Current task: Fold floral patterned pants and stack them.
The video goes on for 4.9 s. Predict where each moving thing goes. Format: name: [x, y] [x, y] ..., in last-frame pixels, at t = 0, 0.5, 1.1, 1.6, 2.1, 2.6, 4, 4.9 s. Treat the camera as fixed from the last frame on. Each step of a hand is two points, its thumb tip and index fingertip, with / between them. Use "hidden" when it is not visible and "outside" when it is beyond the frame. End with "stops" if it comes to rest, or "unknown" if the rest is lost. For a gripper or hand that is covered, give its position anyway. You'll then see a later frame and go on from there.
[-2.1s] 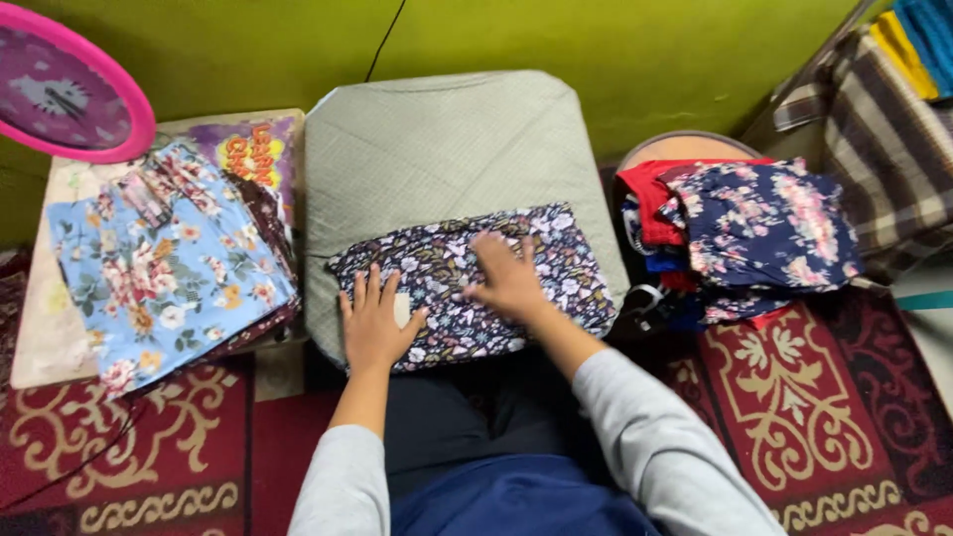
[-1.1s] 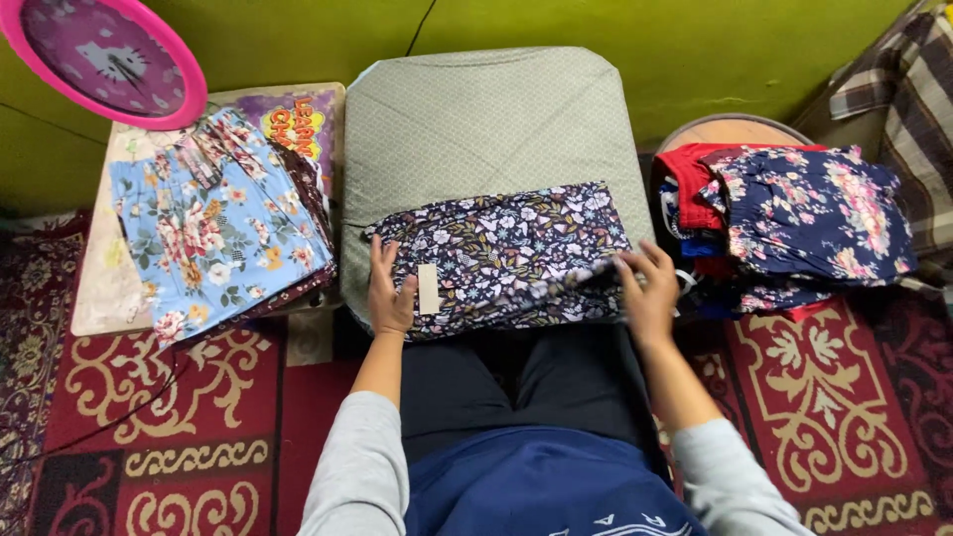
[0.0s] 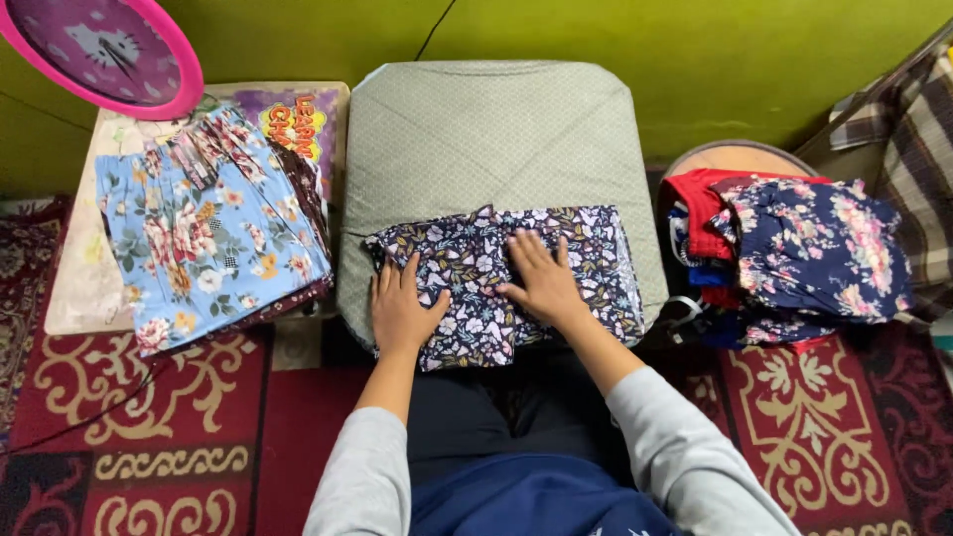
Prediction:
black small-floral pants: [503, 283] [503, 281] [501, 268] [510, 279] [507, 288] [514, 272] [519, 261] [517, 260]
left hand: [445, 297]/[415, 259] [445, 294]/[414, 255] [478, 267]/[476, 215] [477, 270]/[462, 226] [462, 274]/[453, 245] [400, 225]/[406, 210] [481, 308]/[455, 262] [481, 304]/[453, 256]
right hand: [498, 287]/[515, 237] [523, 249]/[547, 207] [577, 285]/[581, 257] [659, 259]/[666, 242] [565, 256]/[587, 220] [621, 199]/[617, 199] [545, 296]/[560, 245] [576, 310]/[581, 268]

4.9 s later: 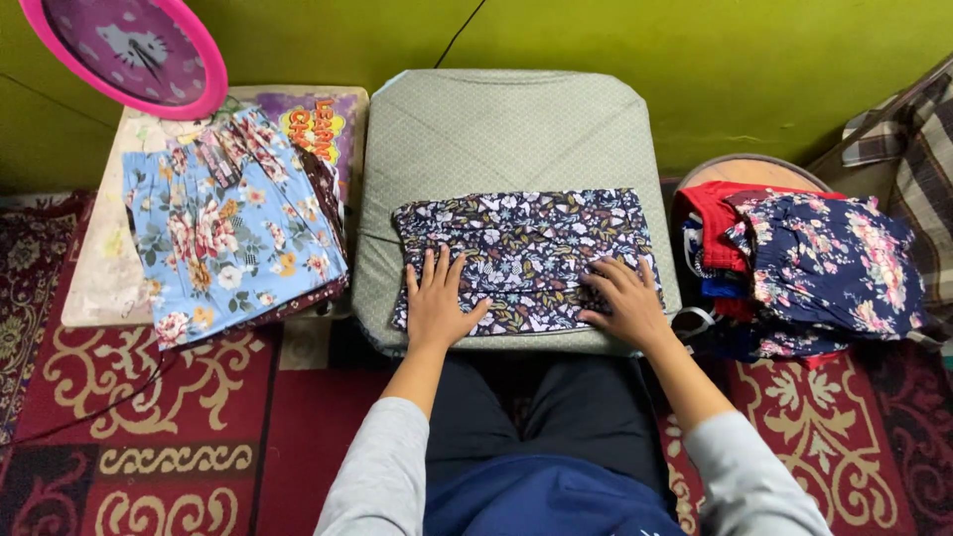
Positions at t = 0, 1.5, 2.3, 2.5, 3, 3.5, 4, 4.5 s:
black small-floral pants: [524, 262] [523, 261] [517, 260] [517, 260] [483, 258] [478, 257] [479, 255] [478, 281]
left hand: [488, 304]/[461, 256] [486, 301]/[452, 255] [483, 301]/[449, 254] [483, 299]/[448, 253] [476, 286]/[445, 245] [489, 300]/[456, 250] [485, 291]/[452, 243] [461, 221]/[475, 197]
right hand: [581, 315]/[586, 272] [493, 286]/[515, 239] [609, 269]/[648, 237] [612, 271]/[632, 245] [542, 252]/[536, 221] [499, 248]/[521, 212] [537, 253]/[562, 232] [523, 287]/[517, 252]

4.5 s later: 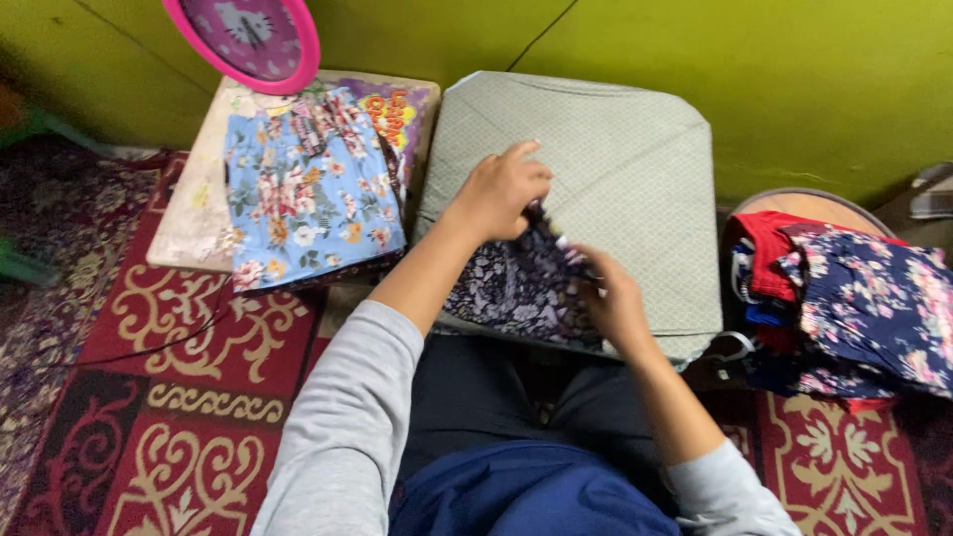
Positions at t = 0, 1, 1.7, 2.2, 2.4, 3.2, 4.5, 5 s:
black small-floral pants: [524, 280] [560, 278] [560, 282] [562, 273] [557, 276] [562, 268] [312, 194] [311, 190]
navy pants with pink flowers: [879, 302] [879, 302] [879, 302] [879, 302] [879, 302] [879, 302] [879, 302] [900, 295]
left hand: [516, 221]/[534, 199] [512, 320]/[512, 303] [543, 311]/[522, 262] [531, 291]/[521, 254] [520, 285]/[505, 249] [528, 265]/[522, 231] [388, 248]/[337, 189] [710, 320]/[753, 284]
right hand: [566, 291]/[566, 257] [640, 321]/[626, 292] [589, 235]/[575, 219] [569, 281]/[584, 271] [572, 291]/[597, 262] [604, 280]/[602, 244] [576, 305]/[582, 273] [789, 335]/[795, 320]

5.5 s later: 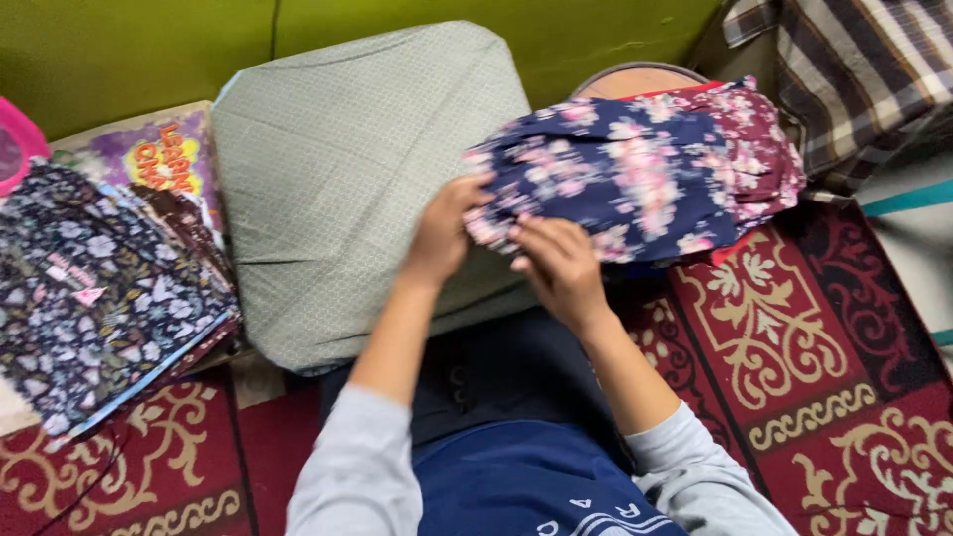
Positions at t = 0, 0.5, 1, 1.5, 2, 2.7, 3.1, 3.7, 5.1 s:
navy pants with pink flowers: [603, 179] [387, 268] [404, 263] [388, 270] [411, 293] [319, 113] [352, 199] [350, 248] [366, 232]
left hand: [494, 220]/[489, 200] [277, 347]/[284, 331] [323, 303]/[319, 284] [278, 322]/[273, 307] [325, 369]/[327, 349] [164, 203]/[157, 181] [323, 291]/[326, 283] [354, 352]/[350, 330] [397, 297]/[356, 264]
right hand: [512, 257]/[512, 233] [516, 234]/[509, 227] [515, 216]/[505, 208] [555, 201]/[551, 190] [510, 242]/[505, 234] [545, 40]/[536, 27] [547, 221]/[546, 222] [526, 270]/[528, 247] [494, 189]/[497, 171]

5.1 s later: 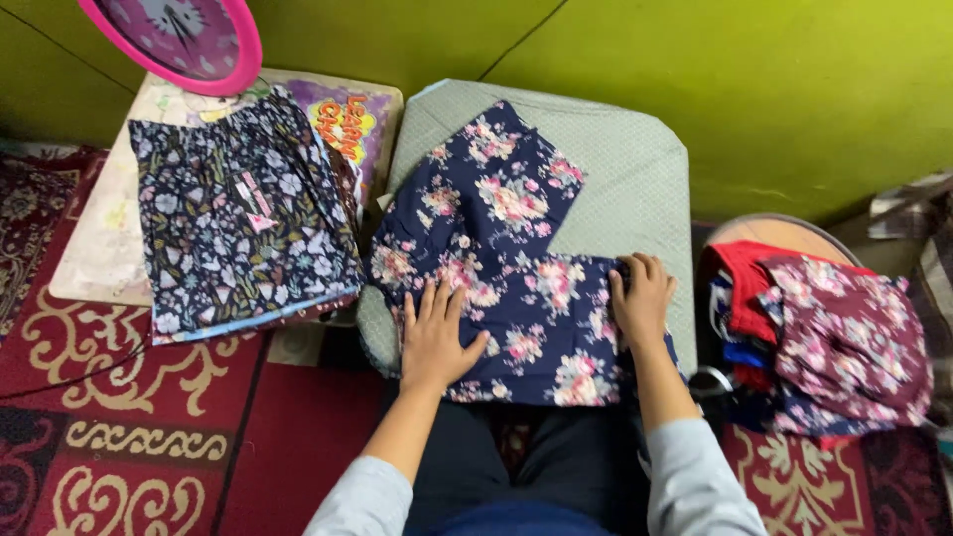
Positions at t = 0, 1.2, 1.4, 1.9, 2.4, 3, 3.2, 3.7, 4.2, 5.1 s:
navy pants with pink flowers: [499, 268] [509, 310] [509, 313] [515, 309] [535, 340] [546, 309] [653, 141] [533, 252] [522, 281] [530, 286]
left hand: [485, 336]/[462, 287] [461, 315]/[435, 261] [463, 316]/[436, 262] [463, 313]/[436, 260] [434, 302]/[419, 259] [414, 234]/[425, 229] [429, 175]/[444, 153] [430, 340]/[438, 332] [424, 309]/[421, 305] [494, 349]/[488, 300]
right hand: [609, 272]/[619, 258] [555, 297]/[564, 254] [553, 278]/[576, 240] [558, 204]/[554, 173] [615, 325]/[629, 313] [687, 277]/[688, 263] [759, 209]/[810, 183] [653, 363]/[647, 357] [624, 348]/[622, 339] [510, 345]/[530, 293]

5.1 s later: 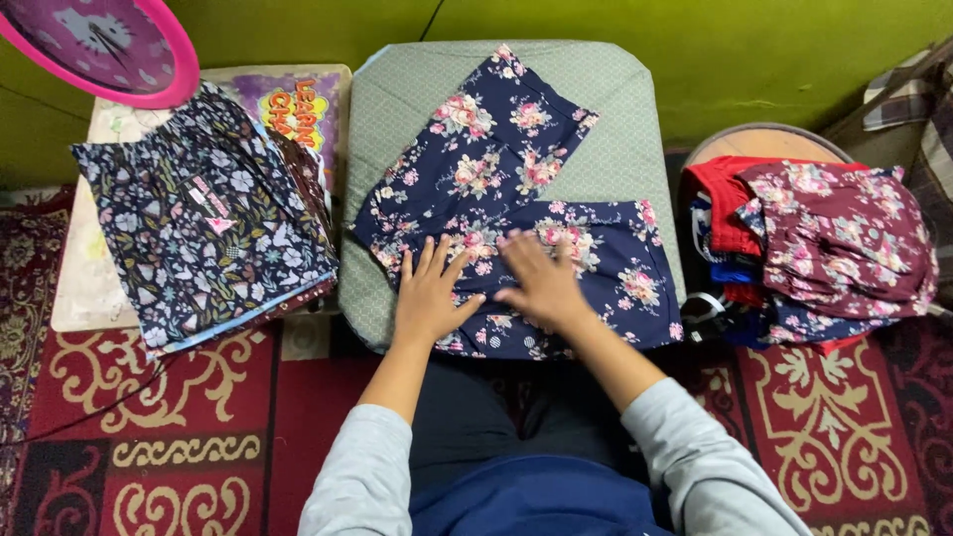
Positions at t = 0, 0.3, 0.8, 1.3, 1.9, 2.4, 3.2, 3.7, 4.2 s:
navy pants with pink flowers: [503, 231] [504, 228] [499, 255] [509, 262] [518, 259] [516, 264] [529, 229] [497, 181] [489, 238]
left hand: [482, 299]/[467, 253] [484, 298]/[472, 252] [464, 324]/[456, 297] [454, 270]/[429, 221] [458, 270]/[431, 218] [435, 244]/[398, 204] [359, 175]/[361, 157] [405, 265]/[420, 251] [416, 351]/[417, 336]
right hand: [496, 292]/[508, 239] [584, 218]/[589, 197] [599, 345]/[595, 332] [499, 281]/[503, 227] [487, 231]/[492, 185] [592, 172]/[599, 162] [694, 159]/[688, 141] [675, 247]/[669, 246] [666, 331]/[663, 318]

